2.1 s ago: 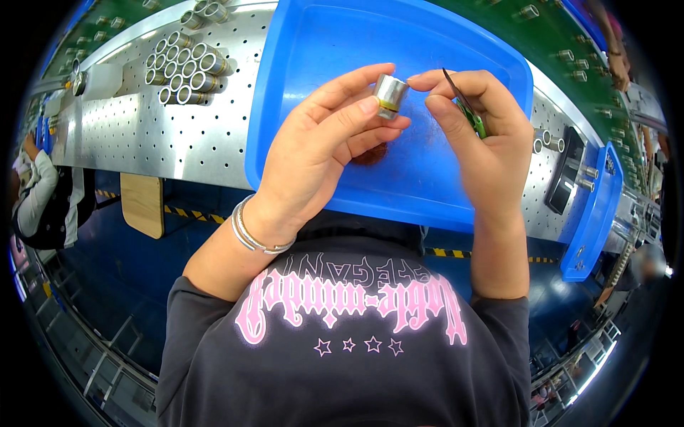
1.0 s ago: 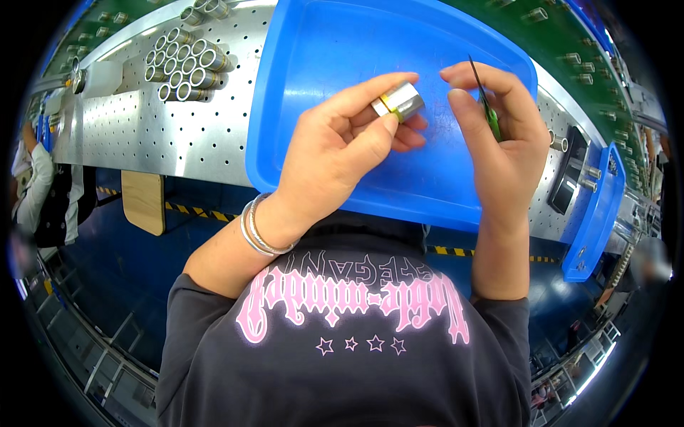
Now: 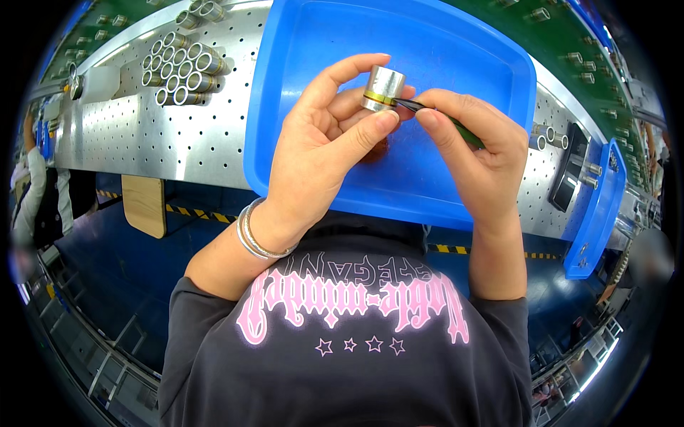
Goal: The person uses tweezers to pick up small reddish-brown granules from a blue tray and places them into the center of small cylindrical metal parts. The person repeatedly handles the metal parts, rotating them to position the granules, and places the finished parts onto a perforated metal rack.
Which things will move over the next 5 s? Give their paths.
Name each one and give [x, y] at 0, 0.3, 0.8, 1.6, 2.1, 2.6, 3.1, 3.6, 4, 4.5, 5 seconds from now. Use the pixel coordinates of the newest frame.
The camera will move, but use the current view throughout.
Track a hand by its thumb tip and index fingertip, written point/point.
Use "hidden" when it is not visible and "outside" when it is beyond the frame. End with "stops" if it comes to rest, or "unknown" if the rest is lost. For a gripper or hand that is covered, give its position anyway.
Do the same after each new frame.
green-handled snips: [441, 116] [457, 118] [451, 77] outside [253, 1] outside [487, 29] [461, 17] [454, 5] [453, 17] [472, 5]
metal cylinder with yellow band: [383, 89] [380, 87] [401, 88] outside outside stops
metal cylinder with yellow band: [212, 12] [212, 12] [212, 12] [212, 12] [211, 12] outside outside outside outside outside [393, 13]
left hand: [393, 115]/[381, 61] [388, 112]/[380, 60] [399, 117]/[395, 65] outside outside outside [398, 25]/outside outside outside outside [381, 28]/outside
right hand: [421, 115]/[422, 104] [426, 114]/[437, 99] [431, 74]/[428, 58] outside [255, 10]/outside outside [421, 14]/outside [402, 11]/[403, 18] [405, 7]/[403, 12] [406, 19]/[406, 20] [419, 7]/[419, 9]

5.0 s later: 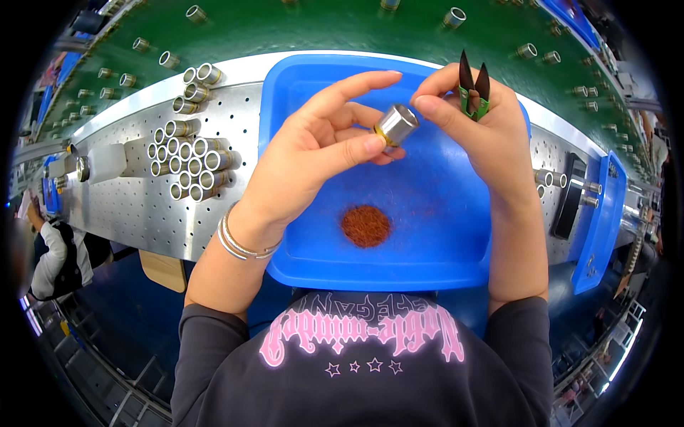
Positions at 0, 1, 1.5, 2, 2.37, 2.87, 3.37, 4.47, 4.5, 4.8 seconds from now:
green-handled snips: [473, 91] [534, 87] [554, 110] [500, 95] [419, 106] [421, 111] [425, 110] [441, 102] stops
metal cylinder with yellow band: [395, 127] [376, 102] [374, 102] [363, 89] [358, 84] [361, 87] [364, 90] stops
left hand: [384, 139]/[389, 82] [366, 117]/[372, 72] [368, 122]/[373, 74] [358, 108]/[362, 65] [356, 100]/[350, 57] unknown
right hand: [420, 102]/[419, 100] [526, 65]/[511, 54] [548, 101]/[537, 97] [514, 68]/[462, 43] [401, 116]/[402, 90] [400, 115]/[402, 97] [406, 111]/[405, 93] stops

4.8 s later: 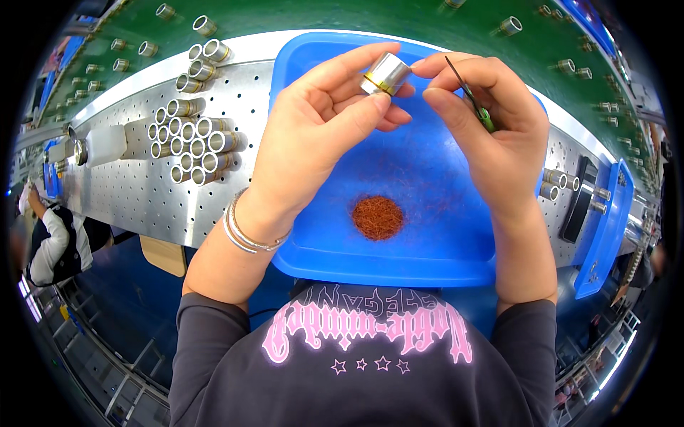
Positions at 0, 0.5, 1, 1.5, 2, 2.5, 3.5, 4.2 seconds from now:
green-handled snips: [471, 98] [496, 91] [443, 97] [446, 99] [492, 77] outside outside [494, 37]
metal cylinder with yellow band: [386, 77] [391, 84] [376, 62] [384, 70] [432, 91] [442, 56] [455, 6] [455, 6]
metal cylinder with yellow band: [203, 26] [203, 26] [203, 26] [203, 26] [203, 26] [203, 26] [246, 5] [366, 69]
left hand: [388, 99]/[390, 51] [387, 96]/[402, 63] [383, 85]/[375, 36] [392, 97]/[385, 40] [417, 131]/[413, 64] [409, 111]/[423, 110] [368, 70]/[387, 70] [376, 81]/[387, 42]
right hand: [435, 97]/[436, 83] [454, 87]/[455, 72] [426, 104]/[425, 75] [424, 102]/[425, 81] [455, 78]/[449, 75] outside [283, 8]/outside [436, 57]/[435, 37]

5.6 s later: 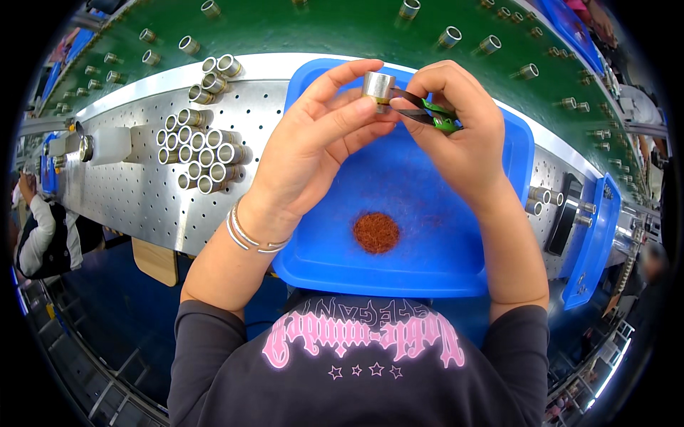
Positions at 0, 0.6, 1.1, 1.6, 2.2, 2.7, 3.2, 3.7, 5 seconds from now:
green-handled snips: [433, 113] [461, 95] [457, 89] [479, 81] [482, 98] [427, 102] [430, 104] [429, 104] [466, 82]
metal cylinder with yellow band: [377, 91] [359, 77] [389, 98] [394, 101] [392, 114] [372, 81] [372, 82] [370, 83] [374, 91]
left hand: [366, 96]/[375, 66] [348, 84]/[355, 53] [381, 111]/[372, 57] [380, 109]/[385, 73] [385, 126]/[391, 84] [369, 94]/[364, 57] [371, 99]/[366, 57] [370, 98]/[365, 58] [358, 90]/[374, 64]
right hand: [410, 120]/[415, 97] [421, 92]/[433, 86] [427, 99]/[426, 89] [439, 90]/[432, 92] [437, 101]/[425, 103] [409, 107]/[412, 85] [411, 105]/[413, 90] [412, 104]/[414, 89] [431, 79]/[432, 80]

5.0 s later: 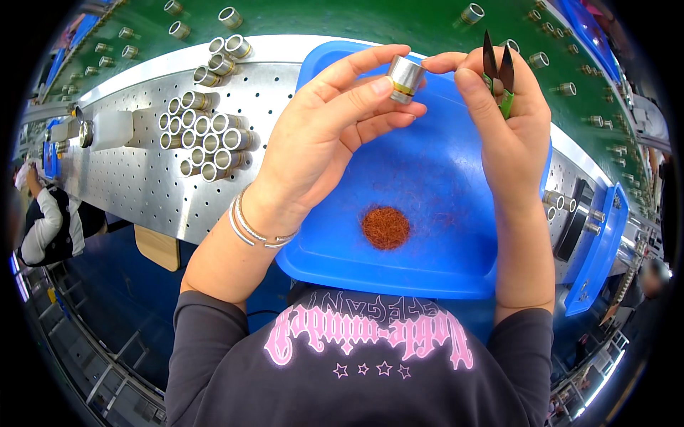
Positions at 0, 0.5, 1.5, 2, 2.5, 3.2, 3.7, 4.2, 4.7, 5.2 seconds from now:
green-handled snips: [499, 79] [497, 87] [461, 100] [453, 101] [455, 102] [468, 87] [474, 79] [485, 23] [285, 13] [490, 73]
metal cylinder with yellow band: [404, 79] [398, 79] [388, 65] [395, 70] [397, 71] [416, 99] [427, 88] [456, 15] [475, 25] [475, 25]
metal cylinder with yellow band: [229, 17] [229, 17] [229, 17] [229, 17] [229, 17] [229, 17] [229, 17] [229, 17] [229, 20] [368, 76]
left hand: [382, 77]/[398, 51] [403, 99]/[403, 52] [397, 87]/[385, 38] [405, 97]/[392, 41] [406, 99]/[394, 41] [423, 135]/[416, 69] [421, 132]/[411, 56] [442, 137]/[460, 118] [407, 100]/[413, 102] [416, 108]/[415, 55]
right hand: [463, 72]/[462, 72] [462, 77]/[463, 75] [440, 114]/[442, 76] [434, 105]/[438, 85] [436, 105]/[436, 85] [437, 94]/[431, 83] [454, 82]/[442, 74] [467, 16]/[467, 13] [280, 16]/[282, 4] [452, 79]/[443, 73]

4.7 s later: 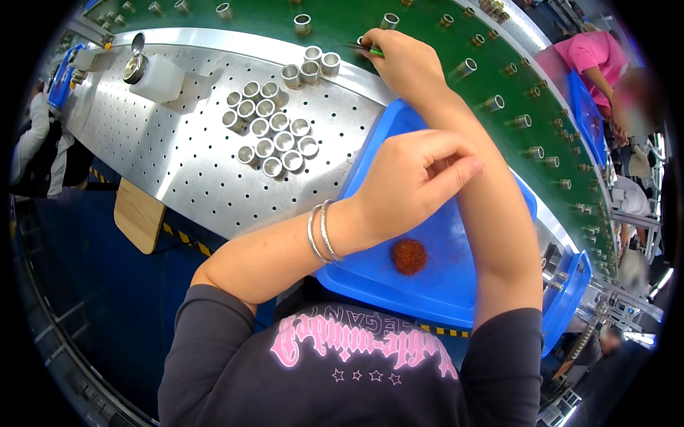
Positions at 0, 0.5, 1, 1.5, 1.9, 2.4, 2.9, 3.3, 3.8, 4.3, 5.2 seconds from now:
green-handled snips: [370, 50] [517, 160] [498, 187] [512, 178] [497, 184] [519, 168] [535, 181] [538, 188] [492, 167] [495, 171] [497, 169]
metal cylinder with yellow band: [363, 46] [488, 157] [489, 176] [473, 147] [475, 146] [490, 179] [484, 165] [484, 170] [478, 145] [483, 150] [480, 152]
left hand: [471, 166]/[470, 168] [471, 172]/[473, 133] [465, 185]/[475, 141] [455, 151]/[452, 119] [454, 145]/[452, 112] [467, 179]/[471, 143] [463, 164]/[466, 136] [461, 176]/[467, 143] [459, 148]/[456, 111] [465, 157]/[461, 118] [461, 154]/[461, 116]
right hand: [367, 52]/[369, 41] [494, 158]/[486, 151] [473, 179]/[478, 169] [483, 176]/[483, 175] [477, 186]/[478, 180] [494, 168]/[494, 164] [505, 177]/[502, 175] [508, 183]/[503, 178] [481, 167]/[487, 148] stops

